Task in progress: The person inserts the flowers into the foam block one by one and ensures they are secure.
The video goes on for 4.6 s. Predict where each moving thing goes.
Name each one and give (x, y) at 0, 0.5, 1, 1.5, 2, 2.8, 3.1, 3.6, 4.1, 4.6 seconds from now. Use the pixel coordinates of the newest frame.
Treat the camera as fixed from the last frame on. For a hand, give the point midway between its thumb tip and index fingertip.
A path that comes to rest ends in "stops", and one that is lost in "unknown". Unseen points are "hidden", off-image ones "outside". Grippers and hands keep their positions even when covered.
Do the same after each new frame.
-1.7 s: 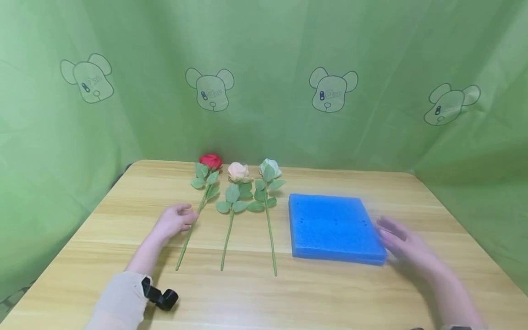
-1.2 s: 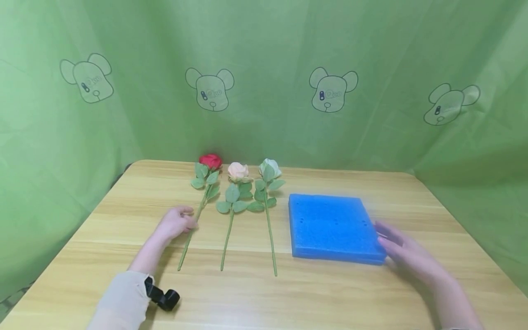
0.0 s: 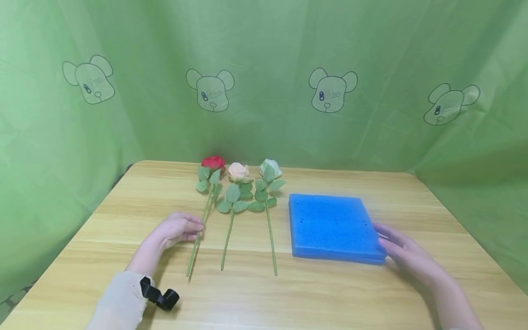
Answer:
red artificial rose: (211, 192) (210, 165) (233, 149) (250, 142) (270, 123) (327, 121) (340, 120) (369, 123) (390, 130) (402, 136)
left hand: (217, 224) (220, 209) (242, 198) (259, 195) (281, 185) (327, 180) (342, 182) (366, 186) (380, 189) (387, 189)

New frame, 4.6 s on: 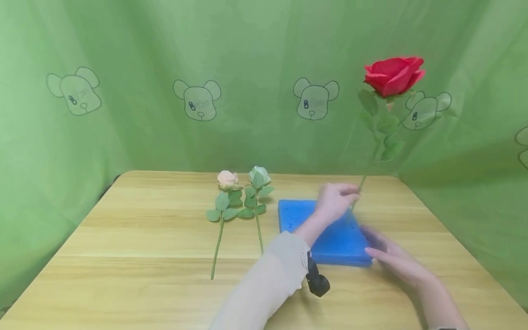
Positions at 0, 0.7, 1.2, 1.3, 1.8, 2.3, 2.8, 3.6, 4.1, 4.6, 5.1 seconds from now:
red artificial rose: (381, 140) (387, 156) (391, 161) stops
left hand: (371, 192) (375, 201) (376, 204) (376, 204) (377, 205) (376, 204) (372, 200) (342, 196) (310, 196) (283, 201) (267, 212)

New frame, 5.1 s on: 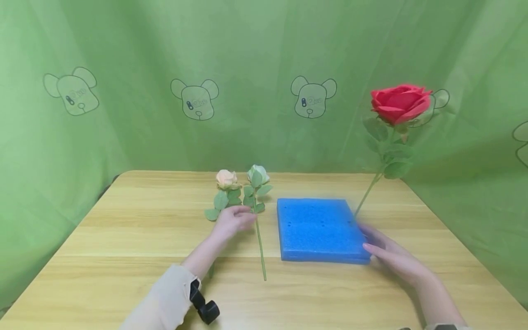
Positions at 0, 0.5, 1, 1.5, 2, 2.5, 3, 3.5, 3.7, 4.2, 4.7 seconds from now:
pale green artificial rose: (254, 204) (254, 204) (255, 204) (259, 204) (256, 204) (260, 202) (259, 191) (259, 172) (262, 166) (271, 159) (288, 141)
left hand: (266, 211) (266, 219) (271, 221) (280, 226) (278, 226) (275, 221) (277, 215) (280, 205) (283, 202) (291, 197) (305, 188)

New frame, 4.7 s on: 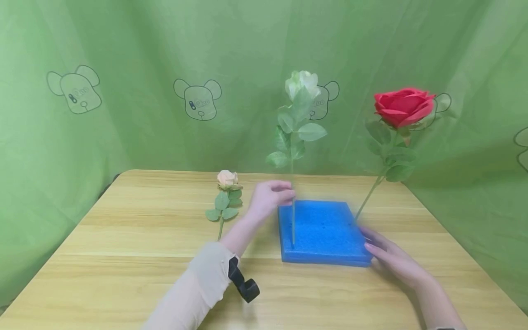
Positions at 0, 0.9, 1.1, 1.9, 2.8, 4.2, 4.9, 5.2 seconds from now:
pale green artificial rose: (293, 142) (314, 136) (320, 134) (334, 141) (338, 149) (344, 164) stops
left hand: (306, 190) (325, 187) (330, 186) (341, 189) (343, 192) (343, 205) stops

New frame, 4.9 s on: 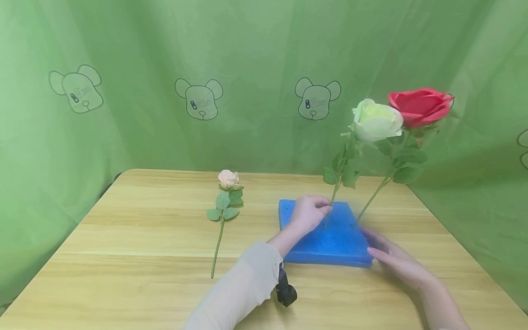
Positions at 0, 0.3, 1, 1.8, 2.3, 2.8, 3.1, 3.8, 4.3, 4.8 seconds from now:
left hand: (344, 204) (344, 204) (339, 203) (296, 198) (269, 197) (242, 203) (233, 207) (232, 222) (236, 226) (239, 229)

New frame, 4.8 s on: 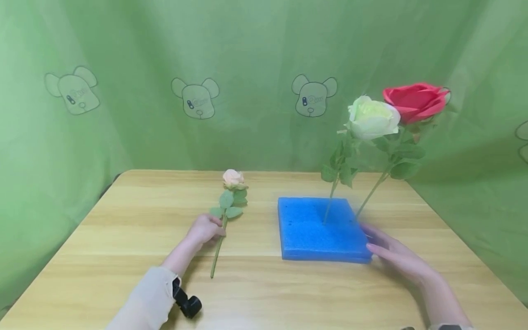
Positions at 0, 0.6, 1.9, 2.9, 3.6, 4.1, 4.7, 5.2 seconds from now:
peach artificial rose: (227, 209) (232, 210) (240, 183) (266, 149) (289, 146) (296, 151) (302, 157) (305, 161)
left hand: (238, 228) (243, 231) (254, 210) (283, 188) (304, 185) (307, 189) (310, 192) (311, 195)

